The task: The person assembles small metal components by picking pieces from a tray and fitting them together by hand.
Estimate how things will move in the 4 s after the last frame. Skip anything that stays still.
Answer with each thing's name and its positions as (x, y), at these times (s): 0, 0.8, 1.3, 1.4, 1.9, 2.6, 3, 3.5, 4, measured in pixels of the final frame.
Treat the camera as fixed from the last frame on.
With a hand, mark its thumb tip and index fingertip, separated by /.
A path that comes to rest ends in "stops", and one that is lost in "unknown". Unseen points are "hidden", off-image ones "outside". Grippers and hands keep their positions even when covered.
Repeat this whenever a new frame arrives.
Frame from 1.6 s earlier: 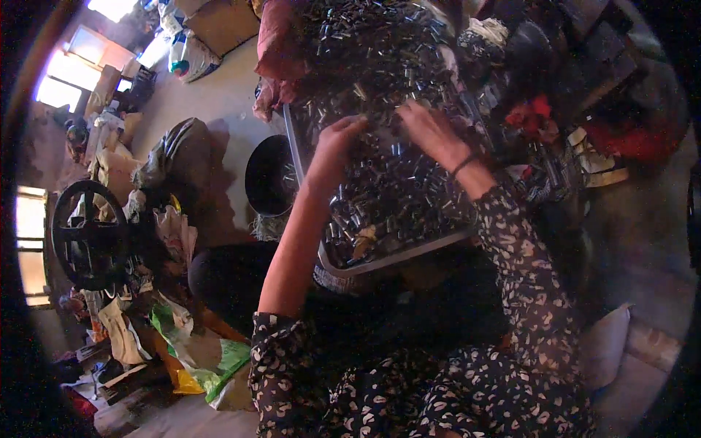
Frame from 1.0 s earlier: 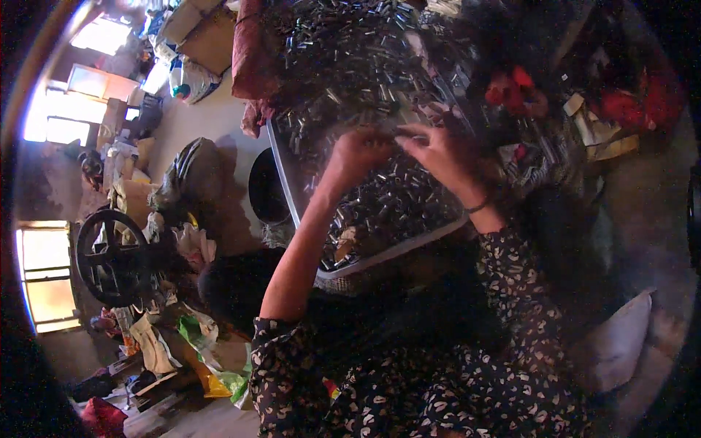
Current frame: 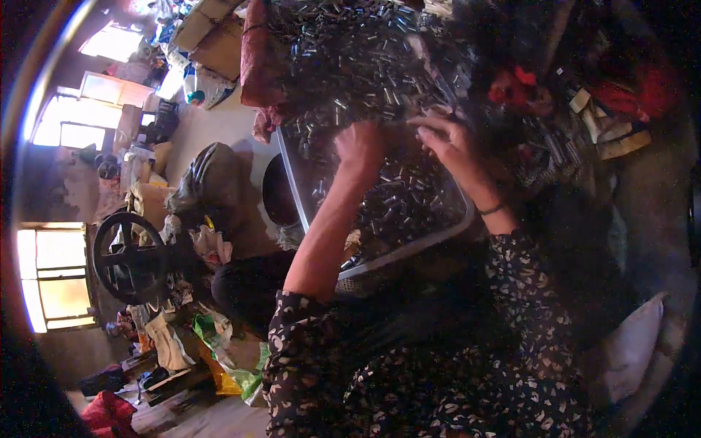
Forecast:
handful of small metal tubes: (380, 138) (388, 147) (385, 149) (386, 150) (385, 159) (429, 152) (424, 158) (442, 153) (451, 145)
left hand: (388, 133)/(369, 134) (385, 152)/(389, 147) (381, 148)/(388, 150) (381, 148)/(388, 150) (385, 166)/(395, 154) (421, 147)/(432, 146) (418, 142)/(434, 142) (437, 136)/(453, 138) (451, 145)/(454, 146)
right hand: (421, 131)/(414, 124) (415, 138)/(415, 134) (411, 137)/(407, 137) (412, 136)/(406, 136) (409, 139)/(407, 137) (448, 134)/(445, 132) (483, 109)/(486, 107) (481, 112)/(483, 110) (467, 124)/(462, 126)

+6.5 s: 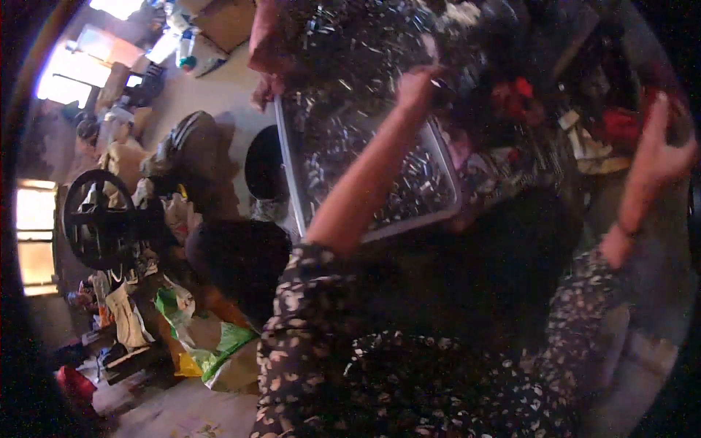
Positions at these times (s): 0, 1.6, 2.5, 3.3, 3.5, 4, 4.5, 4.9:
handful of small metal tubes: (439, 87) (360, 170) (361, 124) (381, 134) (387, 137) (397, 144) stops
left hand: (432, 81)/(436, 80) (352, 160)/(371, 158) (363, 127)/(358, 118) (382, 128)/(382, 128) (390, 132)/(400, 130) (394, 136)/(406, 138) (396, 139)/(400, 144) (398, 143)/(399, 151)
right hand: (622, 89)/(633, 79) (379, 156)/(373, 145) (422, 129)/(419, 123) (426, 123)/(424, 120) (416, 125)/(416, 120) (421, 126)/(420, 127) stops

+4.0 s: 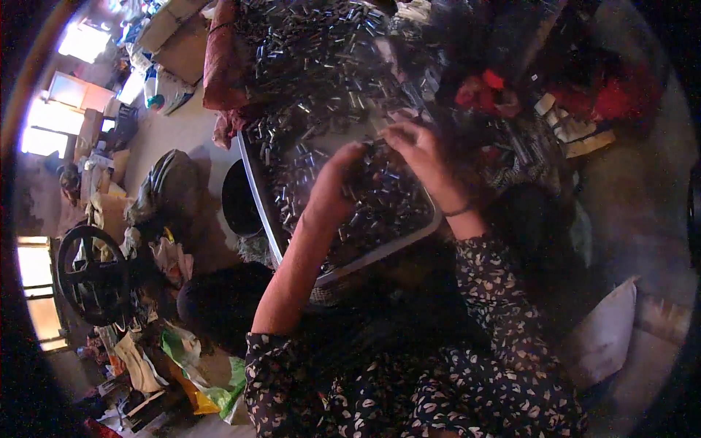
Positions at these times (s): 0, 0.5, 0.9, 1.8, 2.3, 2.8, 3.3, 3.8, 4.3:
handful of small metal tubes: (364, 158) (366, 153) (366, 154) (364, 155) (382, 154) (388, 158) (382, 170) (406, 153) (390, 152)
left hand: (358, 150)/(372, 149) (362, 152)/(368, 155) (364, 156)/(368, 163) (363, 159)/(363, 163) (377, 154)/(380, 162) (382, 157)/(384, 170) (380, 152)/(395, 156) (403, 152)/(405, 152) (390, 151)/(392, 154)
right hand: (386, 134)/(386, 134) (385, 134)/(384, 137) (384, 136)/(383, 137) (384, 137)/(382, 139) (403, 137)/(398, 136) (405, 143)/(404, 140) (434, 117)/(436, 109) (412, 133)/(410, 130) (501, 111)/(501, 98)

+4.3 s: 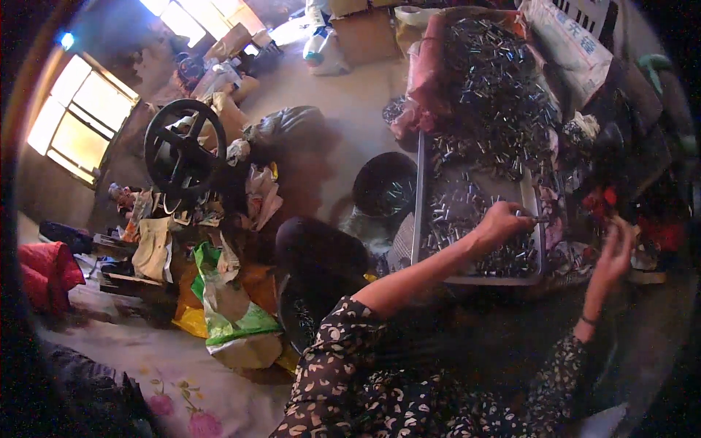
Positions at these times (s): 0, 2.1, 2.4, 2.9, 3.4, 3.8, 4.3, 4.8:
handful of small metal tubes: (530, 220) (568, 182) (497, 169) (437, 171) (498, 187) (499, 192) (493, 185) (500, 194)
left hand: (532, 219)/(529, 223) (566, 170)/(562, 171) (499, 151)/(510, 160) (429, 147)/(448, 153) (500, 193)/(498, 193) (497, 200)/(489, 196) (496, 187)/(488, 180) (502, 196)/(493, 191)

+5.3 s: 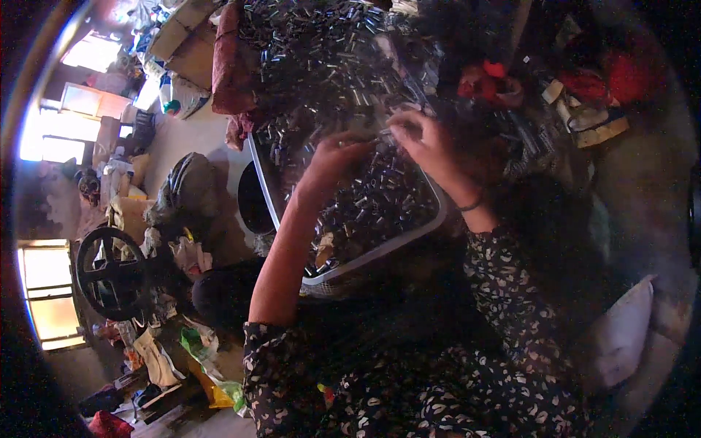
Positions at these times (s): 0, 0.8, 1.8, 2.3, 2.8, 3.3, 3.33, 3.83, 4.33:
handful of small metal tubes: (367, 140) (357, 150) (361, 156) (360, 153) (384, 163) (419, 133) (418, 132) (414, 135) (404, 118)
dark machine handwheel: hidden hidden hidden hidden (602, 33) (600, 26) (600, 25) (599, 18) (597, 12)
left hand: (366, 147)/(369, 141) (359, 150)/(364, 147) (363, 158)/(366, 155) (363, 158)/(365, 156) (379, 145)/(395, 144) (421, 136)/(421, 137) (421, 136)/(420, 137) (424, 141)/(425, 141) (435, 124)/(436, 122)
right hand: (395, 128)/(391, 122) (388, 130)/(389, 121) (383, 140)/(385, 135) (375, 139)/(376, 137) (454, 104)/(454, 103) (436, 113)/(435, 119) (436, 113)/(434, 120) (449, 115)/(446, 112) unknown

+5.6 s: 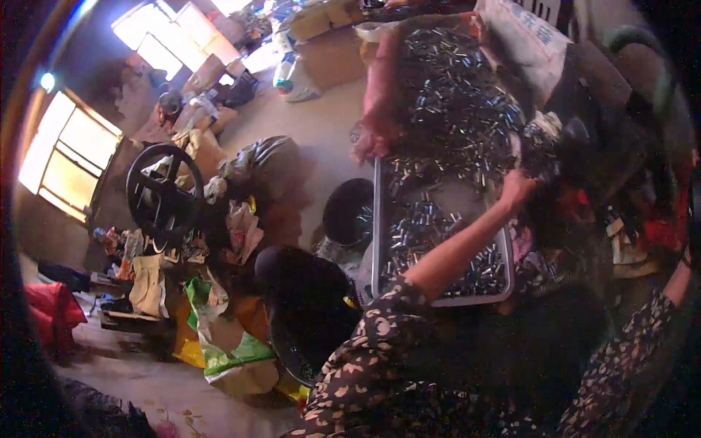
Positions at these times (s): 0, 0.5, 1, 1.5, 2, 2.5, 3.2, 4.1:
handful of small metal tubes: (537, 178) (528, 177) (426, 206) (427, 210) (413, 211) (461, 194) (477, 203) (481, 215)
left hand: (538, 173)/(536, 178) (528, 171)/(528, 177) (428, 175)/(443, 181) (424, 194)/(438, 200) (409, 191)/(425, 192) (462, 193)/(464, 192) (470, 205)/(469, 199) (485, 214)/(488, 212)

